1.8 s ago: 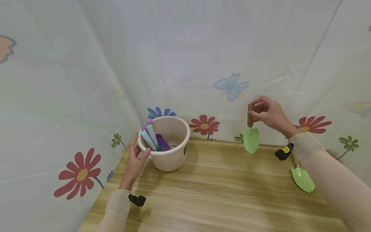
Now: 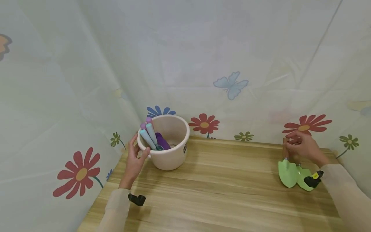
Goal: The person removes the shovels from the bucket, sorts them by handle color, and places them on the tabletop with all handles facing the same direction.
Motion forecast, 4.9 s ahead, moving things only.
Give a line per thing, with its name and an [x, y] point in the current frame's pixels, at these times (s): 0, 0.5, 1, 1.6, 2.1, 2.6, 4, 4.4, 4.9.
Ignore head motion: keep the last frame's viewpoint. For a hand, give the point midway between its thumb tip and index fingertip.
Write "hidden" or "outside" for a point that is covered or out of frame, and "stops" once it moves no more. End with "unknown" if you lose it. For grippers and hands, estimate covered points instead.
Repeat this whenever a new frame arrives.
green shovel with wooden handle: [286, 162] [287, 165] [285, 166] [286, 168] [286, 168] [287, 169] [284, 171] stops
right hand: [278, 140] [277, 144] [274, 145] [274, 148] [273, 148] [273, 149] [275, 140] [273, 138] [267, 137]

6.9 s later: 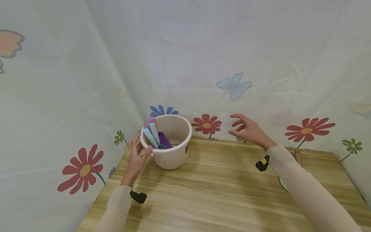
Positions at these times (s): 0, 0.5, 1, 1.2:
right hand: [225, 124] [211, 119] [199, 114] unknown

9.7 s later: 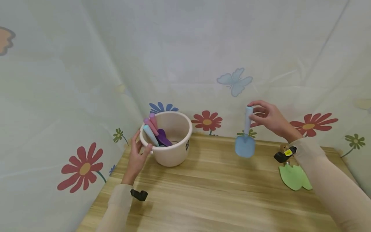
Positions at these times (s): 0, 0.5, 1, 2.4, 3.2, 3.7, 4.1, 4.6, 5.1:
light blue shovel: [246, 134] [256, 143] [264, 153] [265, 161] [263, 163] stops
right hand: [243, 112] [252, 120] [259, 129] [258, 138] [254, 143] stops

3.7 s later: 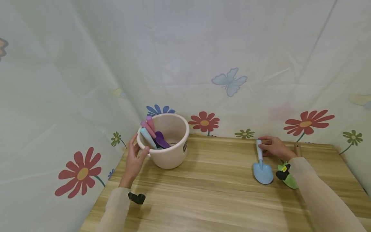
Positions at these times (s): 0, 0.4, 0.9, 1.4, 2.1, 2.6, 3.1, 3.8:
right hand: [253, 141] [253, 142] [252, 142] [252, 142] [254, 140] [254, 136] [247, 130] [234, 123]

